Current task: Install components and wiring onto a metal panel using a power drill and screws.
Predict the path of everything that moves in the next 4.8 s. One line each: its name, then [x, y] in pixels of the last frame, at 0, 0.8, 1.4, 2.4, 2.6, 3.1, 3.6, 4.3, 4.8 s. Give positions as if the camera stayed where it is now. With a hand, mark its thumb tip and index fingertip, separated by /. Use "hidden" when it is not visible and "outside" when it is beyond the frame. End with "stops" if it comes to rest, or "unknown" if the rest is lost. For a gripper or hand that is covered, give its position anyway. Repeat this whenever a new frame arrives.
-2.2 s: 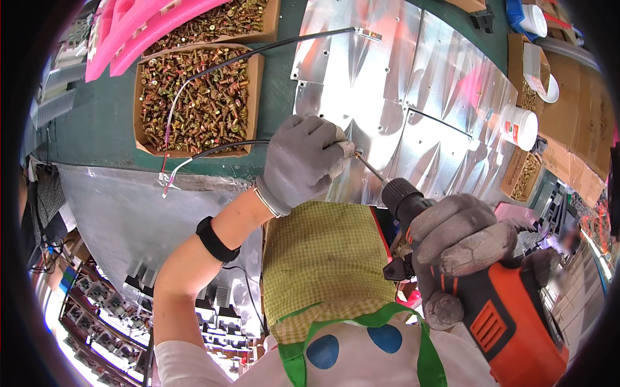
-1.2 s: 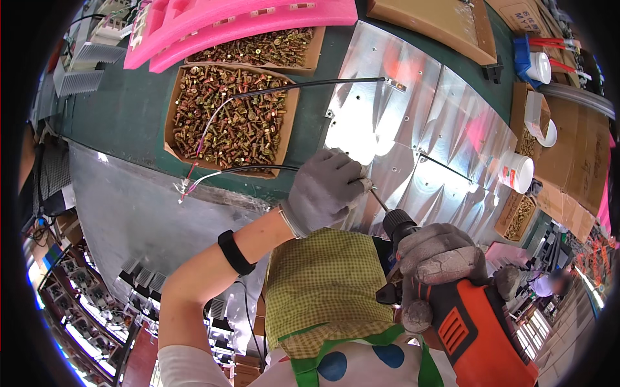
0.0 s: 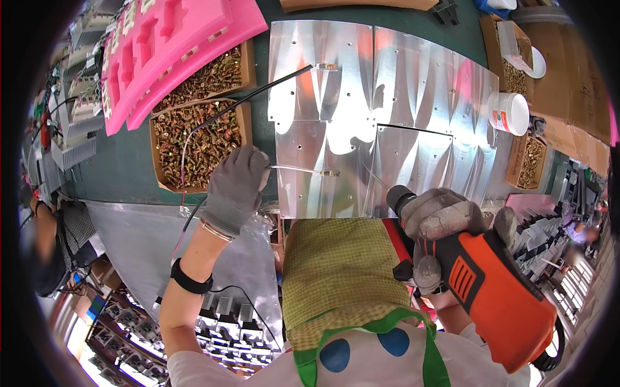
orange and black power drill: [470, 266] [489, 180] [498, 172] [502, 165] stops
black-sleeved sensor cable: [218, 189] [209, 205] hidden hidden hidden hidden hidden [311, 156] hidden
black-sleeved sensor cable: hidden outside outside [370, 68] [369, 71] [368, 71] [359, 68] [350, 42] [354, 53]
small metal clip: hidden hidden hidden hidden hidden [454, 119] [454, 117] [415, 85] [410, 87]
left hand: [270, 174]/[268, 160] [285, 182]/[281, 175] outside [323, 86]/[317, 81] [322, 86]/[320, 76] [315, 82]/[321, 69] [301, 75]/[314, 61] [379, 88]/[390, 67] [390, 95]/[404, 79]
right hand: [415, 265]/[434, 224] [483, 196]/[499, 178] [492, 193]/[512, 174] [453, 115]/[449, 103] [454, 121]/[456, 110] [461, 123]/[462, 110] [461, 119]/[462, 110] [427, 91]/[427, 83] [423, 94]/[421, 85]

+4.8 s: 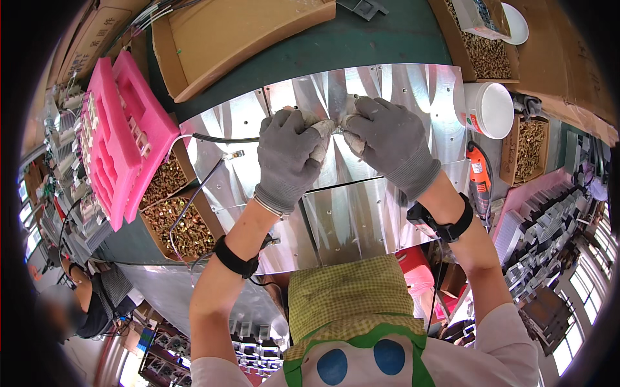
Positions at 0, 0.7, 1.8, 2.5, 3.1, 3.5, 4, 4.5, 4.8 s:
orange and black power drill: [480, 179] [480, 179] [481, 172] [558, 277] [531, 194] [531, 185] [516, 144] [517, 142] [517, 160]
left hand: [321, 144]/[328, 123] [324, 142]/[330, 122] [325, 132]/[328, 125] [326, 133]/[327, 125] [334, 135]/[332, 125] [338, 138]/[335, 126] [339, 139]/[338, 131] [340, 139]/[337, 130] [338, 138]/[334, 127]
right hand: [356, 131]/[350, 122] [357, 134]/[351, 121] [474, 185]/[493, 166] [570, 280]/[566, 257] [510, 202]/[510, 157] [540, 216]/[536, 161] [526, 181]/[548, 54] [510, 191]/[525, 60] [500, 217]/[512, 99]

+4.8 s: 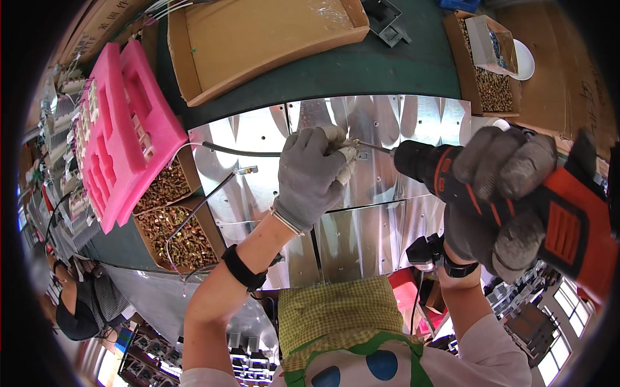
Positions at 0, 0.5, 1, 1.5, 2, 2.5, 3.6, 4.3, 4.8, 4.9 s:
orange and black power drill: [528, 208] [507, 251] [468, 275] [424, 298] [441, 279] [557, 297] [490, 202] stops
black-sleeved sensor cable: [257, 154] [256, 153] [250, 152] [251, 148] [252, 148] [252, 160] [275, 196] stops
black-sleeved sensor cable: hidden hidden hidden hidden hidden hidden [207, 6] hidden [283, 246] [288, 251]
left hand: [351, 161]/[350, 150] [349, 157]/[349, 149] [353, 157]/[352, 148] [357, 154]/[352, 149] [357, 155]/[352, 148] [336, 161]/[331, 145] [252, 3]/outside unknown
right hand: [511, 251]/[531, 159] [483, 309]/[504, 231] [442, 282]/[455, 208] [388, 296]/[524, 159] [416, 292]/[527, 125] [542, 274]/[562, 240] [548, 186]/[553, 166] [480, 48]/[475, 37] [451, 183]/[453, 169] [418, 209]/[423, 192]

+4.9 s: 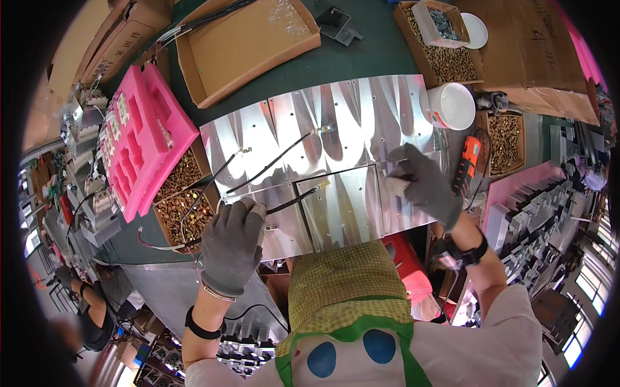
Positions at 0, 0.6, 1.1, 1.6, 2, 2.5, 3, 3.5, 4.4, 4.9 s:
orange and black power drill: [466, 166] [466, 166] [466, 166] [466, 166] [466, 166] [468, 166] [481, 171] [577, 153] [563, 122] [469, 219]
black-sleeved sensor cable: [274, 209] [300, 211] [303, 215] [276, 215] stops
small metal clip: hidden [370, 193] [354, 205] [347, 206] [349, 206] [351, 207] [353, 207] [351, 208] [349, 213] [353, 207]
left hand: [252, 233]/[259, 206] [284, 226]/[294, 207] [291, 225]/[292, 216] [340, 216]/[339, 201] [343, 212]/[342, 203] [344, 213]/[347, 206] [342, 216]/[346, 208] [341, 216]/[343, 208] [342, 219]/[342, 212] [343, 218]/[345, 208]
right hand: [389, 173]/[394, 159] [379, 190]/[373, 184] [361, 208]/[362, 202] [359, 207]/[358, 203] [357, 209]/[357, 203] [454, 184]/[476, 169] [473, 180]/[483, 170] [571, 128]/[583, 117] [549, 99]/[558, 81] [456, 215]/[463, 168]

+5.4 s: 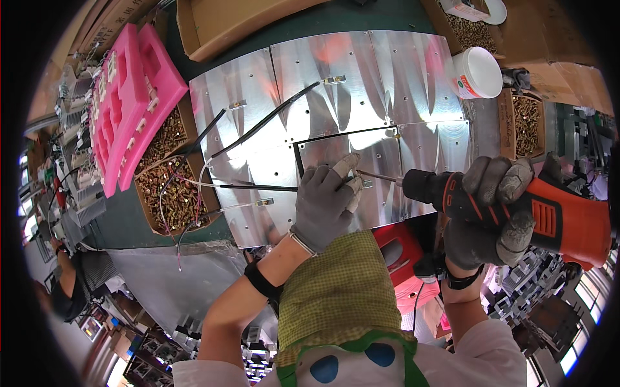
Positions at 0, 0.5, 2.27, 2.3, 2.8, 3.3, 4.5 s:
orange and black power drill: [523, 211] [519, 210] [454, 306] [445, 301] [413, 310] [411, 308] [559, 256]
right hand: [522, 225]/[508, 183] [513, 226]/[524, 148] [423, 343]/[435, 298] [420, 344]/[430, 301] [431, 330]/[448, 284] [453, 312]/[485, 263] [540, 248]/[541, 223]

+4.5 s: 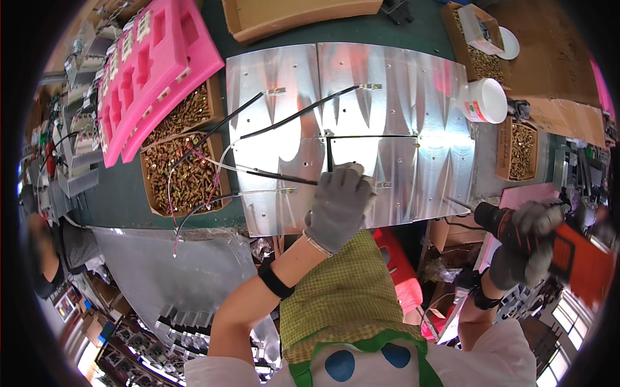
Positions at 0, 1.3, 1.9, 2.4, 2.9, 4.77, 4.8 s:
orange and black power drill: [552, 247] [490, 166] stops
black-sleeved sensor cable: [291, 178] [374, 175] stops
black-sleeved sensor cable: hidden outside hidden [356, 91] [379, 94] [386, 94] [387, 95]
left hand: [371, 194]/[368, 181] outside unknown
right hand: [536, 245]/[536, 227] [504, 191]/[523, 179] [482, 187]/[503, 170] [414, 157]/[417, 135] [480, 41]/[473, 35] [448, 132]/[445, 113] [450, 132]/[447, 113]

